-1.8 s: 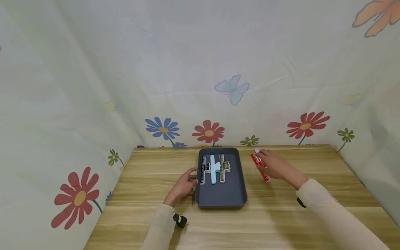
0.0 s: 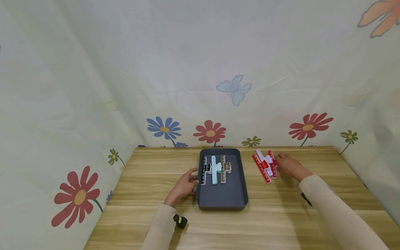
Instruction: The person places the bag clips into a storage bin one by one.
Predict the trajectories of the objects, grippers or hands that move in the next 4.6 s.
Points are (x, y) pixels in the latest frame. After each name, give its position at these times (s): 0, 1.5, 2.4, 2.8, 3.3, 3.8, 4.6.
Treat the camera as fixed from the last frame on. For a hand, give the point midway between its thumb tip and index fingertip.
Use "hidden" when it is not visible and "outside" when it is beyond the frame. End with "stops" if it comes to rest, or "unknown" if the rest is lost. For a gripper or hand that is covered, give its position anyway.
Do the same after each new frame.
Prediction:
red bag clip: (273, 163) (279, 164) (273, 163) (268, 164) (261, 166) (249, 165) (225, 174)
right hand: (269, 161) (276, 163) (270, 161) (265, 163) (258, 163) (246, 163) (223, 172)

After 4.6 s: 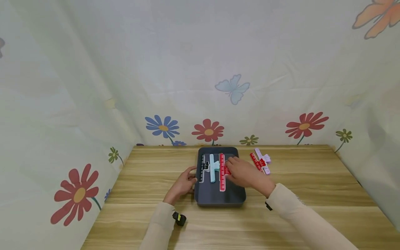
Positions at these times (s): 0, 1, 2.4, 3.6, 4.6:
red bag clip: (223, 172) (205, 181) (201, 184) stops
right hand: (221, 170) (204, 177) (200, 176) (232, 162) (257, 161)

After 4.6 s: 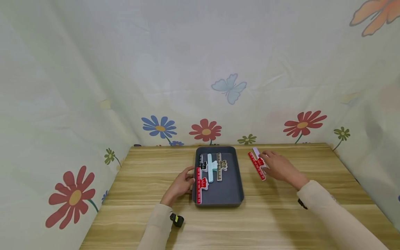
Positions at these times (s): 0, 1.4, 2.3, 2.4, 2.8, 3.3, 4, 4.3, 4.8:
red bag clip: (258, 165) (258, 165) (253, 166) (252, 166) (253, 165) (256, 165) (255, 166) (249, 166) (237, 165)
right hand: (255, 161) (253, 162) (249, 163) (250, 163) (251, 162) (253, 163) (252, 163) (246, 163) (234, 163)

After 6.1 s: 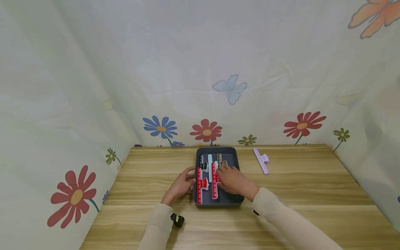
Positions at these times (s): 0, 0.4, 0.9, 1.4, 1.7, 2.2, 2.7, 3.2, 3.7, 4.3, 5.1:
right hand: (213, 176) (211, 180) (210, 181) (214, 178) (217, 172) (228, 164) (245, 158) (254, 155) (258, 153) (258, 154) (258, 156)

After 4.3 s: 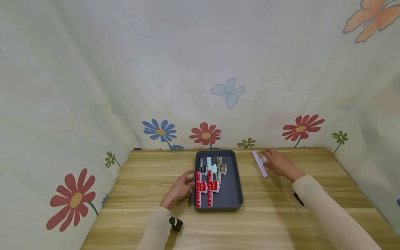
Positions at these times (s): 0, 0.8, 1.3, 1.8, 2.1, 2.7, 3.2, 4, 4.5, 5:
lavender bag clip: (261, 164) (259, 162) (259, 161) (259, 162) (259, 161) (253, 161) (248, 161) (236, 168) (228, 168) (223, 175)
right hand: (257, 157) (257, 159) (256, 160) (257, 161) (256, 160) (251, 161) (249, 162) (237, 167) (231, 169) (224, 176)

